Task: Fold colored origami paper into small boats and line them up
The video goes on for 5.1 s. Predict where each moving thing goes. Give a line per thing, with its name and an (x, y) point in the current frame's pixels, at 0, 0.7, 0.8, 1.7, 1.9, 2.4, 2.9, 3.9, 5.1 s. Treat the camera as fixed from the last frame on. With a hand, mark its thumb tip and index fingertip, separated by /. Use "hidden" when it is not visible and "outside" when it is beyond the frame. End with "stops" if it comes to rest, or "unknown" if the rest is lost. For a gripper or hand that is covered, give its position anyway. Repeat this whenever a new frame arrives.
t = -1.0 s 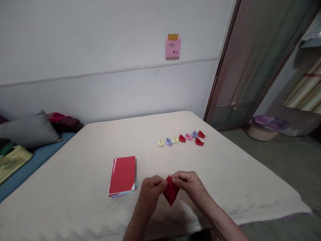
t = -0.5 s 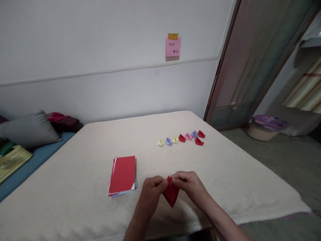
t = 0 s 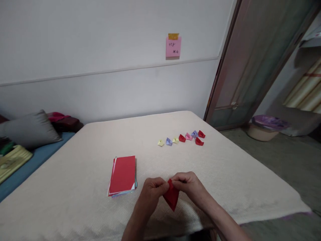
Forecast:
red folded origami paper: (172, 195) (175, 196) (175, 196) (174, 196) (177, 195) (176, 197) (175, 188) (167, 177) (168, 174)
left hand: (170, 184)/(166, 195) (172, 185)/(170, 196) (172, 185)/(171, 196) (171, 185)/(170, 187) (171, 187)/(170, 189) (170, 187)/(169, 189) (169, 180)/(170, 183) (161, 174)/(163, 177) (171, 180)/(164, 169)
right hand: (171, 183)/(170, 186) (172, 182)/(171, 184) (172, 182)/(171, 184) (171, 183)/(171, 185) (171, 182)/(171, 186) (171, 184)/(169, 188) (172, 175)/(174, 175) (172, 177)/(172, 170) (173, 179)/(171, 183)

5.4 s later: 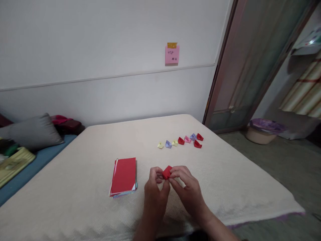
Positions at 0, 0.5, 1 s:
left hand: (169, 178)/(165, 174) (163, 175)/(165, 176) (162, 176)/(165, 177)
right hand: (171, 177)/(170, 180) (172, 179)/(166, 179) (170, 183)/(165, 184)

